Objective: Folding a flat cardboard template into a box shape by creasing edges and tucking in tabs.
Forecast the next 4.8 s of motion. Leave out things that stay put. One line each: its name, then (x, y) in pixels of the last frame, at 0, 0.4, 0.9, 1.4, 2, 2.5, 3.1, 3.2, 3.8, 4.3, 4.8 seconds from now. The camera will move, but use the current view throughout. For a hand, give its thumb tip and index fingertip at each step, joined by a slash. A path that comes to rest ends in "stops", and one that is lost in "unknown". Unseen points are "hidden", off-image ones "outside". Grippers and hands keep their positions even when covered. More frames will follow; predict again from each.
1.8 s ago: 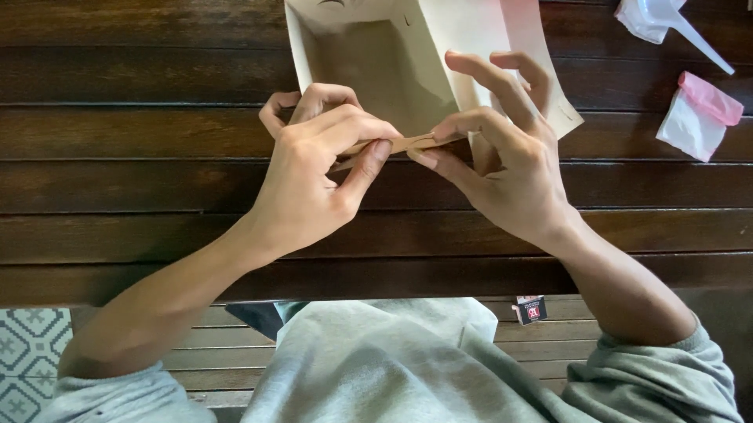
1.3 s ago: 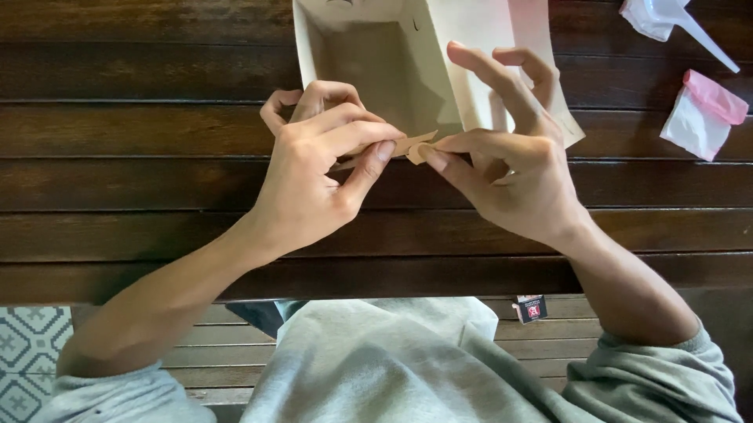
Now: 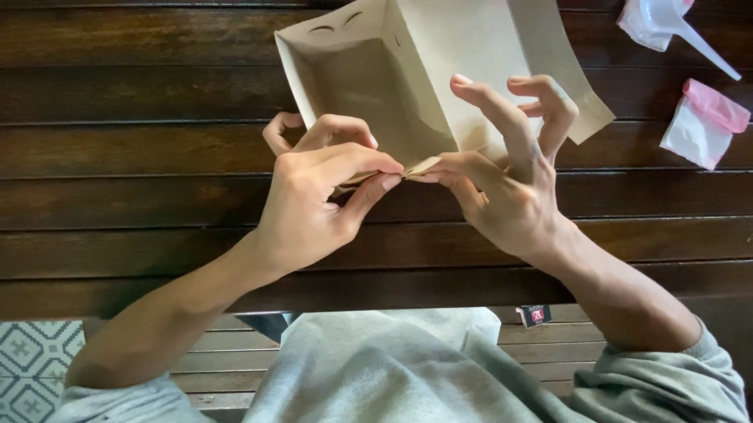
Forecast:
brown cardboard clamshell box: (431, 80) (425, 81) (431, 86) (434, 85) (439, 95) (442, 94) (446, 100) (445, 102) (441, 100) (449, 99) (453, 93)
left hand: (399, 172)/(398, 175) (403, 176)/(402, 180) (404, 175)/(406, 181) (405, 178)/(409, 194) (410, 186)/(414, 192) (412, 185)/(416, 200) (413, 185)/(418, 198) (415, 187)/(420, 197) (418, 185)/(422, 188) (418, 185)/(420, 187) (403, 198)/(406, 170)
right hand: (428, 152)/(433, 173) (417, 159)/(430, 172) (412, 171)/(424, 180) (417, 163)/(431, 185) (418, 176)/(476, 171) (420, 180)/(428, 190) (410, 189)/(417, 193) (411, 188)/(422, 196) (410, 180)/(420, 186) (397, 194)/(423, 181) (413, 168)/(436, 186)

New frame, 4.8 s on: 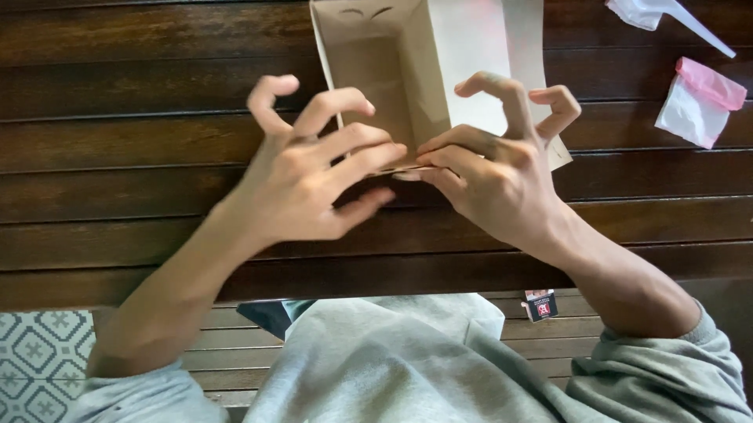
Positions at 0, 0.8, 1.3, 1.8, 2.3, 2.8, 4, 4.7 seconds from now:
brown cardboard clamshell box: (439, 73) (434, 75) (426, 89) (419, 108) (396, 107) (368, 119) (402, 144) (413, 200)
left hand: (394, 179)/(396, 151) (379, 157)/(350, 172) (407, 191)/(345, 177) (387, 183)/(326, 168) (335, 98)/(290, 137) (320, 96)/(321, 56) (290, 180)/(319, 174) (282, 83)/(281, 68)
right hand: (404, 150)/(427, 167) (401, 154)/(424, 161) (391, 180)/(419, 171) (484, 65)/(491, 59) (552, 13)/(530, 47) (491, 57)/(487, 50) (543, 13)/(528, 69) (483, 151)/(466, 131)

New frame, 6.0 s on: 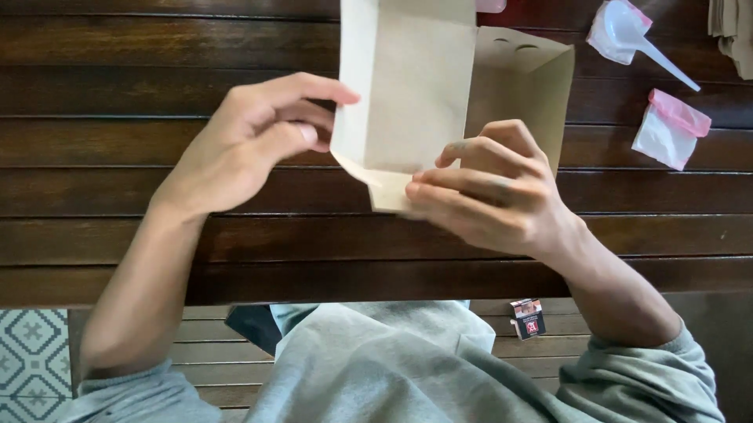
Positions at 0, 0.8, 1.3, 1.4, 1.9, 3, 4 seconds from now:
brown cardboard clamshell box: (467, 103) (471, 102) (458, 100) (458, 100) (450, 103) (444, 98) (439, 97)
left hand: (309, 133)/(357, 103) (388, 164)/(381, 172) (380, 162)/(385, 174) (377, 163)/(380, 177) (378, 168)/(385, 182) (385, 179)/(397, 188) (370, 188)/(416, 183)
right hand: (408, 211)/(415, 187) (421, 188)/(428, 183) (426, 192)/(413, 192) (432, 192)/(413, 193) (416, 204)/(402, 206) (412, 189)/(404, 194) (411, 192)/(402, 196)

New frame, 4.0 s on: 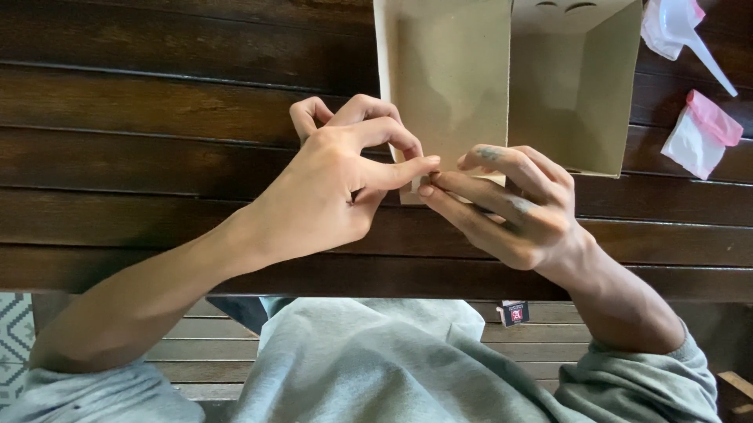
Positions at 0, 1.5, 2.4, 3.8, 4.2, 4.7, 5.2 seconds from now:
brown cardboard clamshell box: (509, 80) (507, 81) (504, 79) (500, 80) (493, 81) (494, 80) (484, 81)
left hand: (386, 175)/(442, 174) (383, 172)/(445, 180) (413, 163)/(433, 166) (396, 164)/(437, 185) (412, 170)/(438, 184) (421, 193)/(444, 157) (400, 172)/(432, 146)
right hand: (436, 184)/(426, 188) (434, 168)/(445, 189) (442, 170)/(433, 177) (440, 182)/(446, 190) (458, 176)/(443, 187) (459, 167)/(452, 170) (418, 222)/(426, 181)

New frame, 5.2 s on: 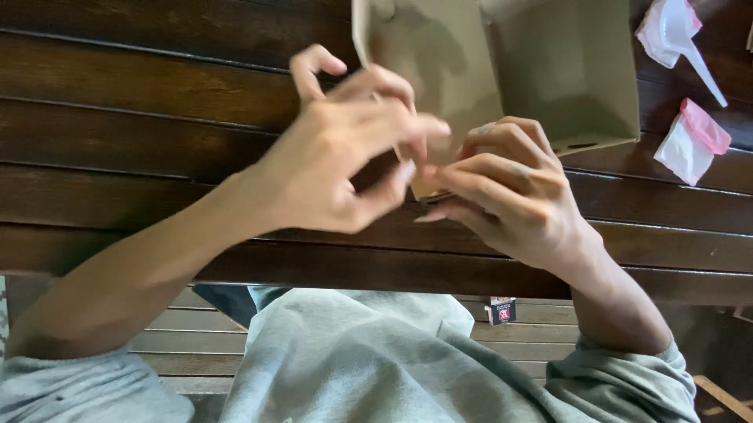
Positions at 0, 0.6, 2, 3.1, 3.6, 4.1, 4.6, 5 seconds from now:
brown cardboard clamshell box: (497, 73) (430, 126) (415, 37) (438, 14) (425, 16) (421, 4) outside outside
left hand: (408, 161)/(442, 136) (376, 85)/outside (390, 124)/(380, 121) (459, 116)/(473, 134) (482, 125)/(469, 132) (460, 111)/(468, 122) (440, 119)/(468, 126) (434, 98)/(455, 131)
right hand: (422, 214)/(432, 172) (419, 259)/(423, 256) (503, 227)/(483, 128) (557, 91)/(553, 75) (536, 105)/(524, 104) (511, 116)/(495, 105) (502, 117)/(487, 104) (511, 113)/(504, 98)

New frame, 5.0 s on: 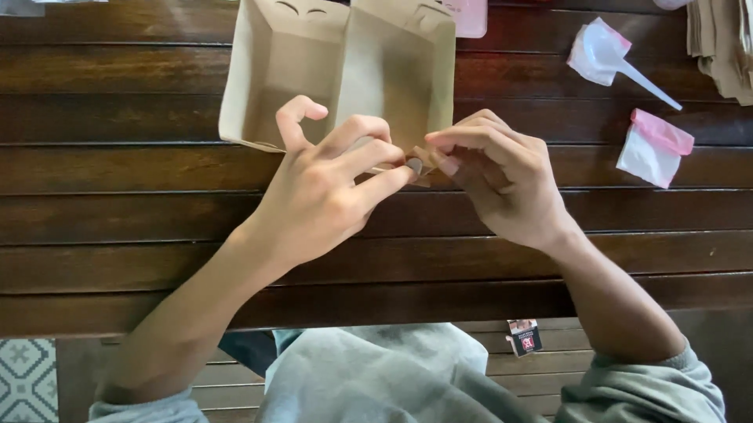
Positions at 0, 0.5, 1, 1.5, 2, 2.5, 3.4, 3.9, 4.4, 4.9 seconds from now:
left hand: (375, 151)/(395, 175) (395, 151)/(404, 179) (407, 159)/(400, 185) (395, 153)/(399, 181) (398, 152)/(400, 178) (397, 156)/(401, 183) (393, 149)/(389, 183) (398, 142)/(395, 174) (396, 174)/(399, 171) (394, 162)/(404, 173)
right hand: (445, 153)/(433, 142) (447, 153)/(432, 146) (437, 159)/(425, 150) (442, 146)/(447, 154) (437, 156)/(436, 168) (436, 158)/(434, 172) (430, 159)/(426, 161) (422, 166)/(425, 159) (419, 169)/(426, 165) (417, 174)/(426, 170)

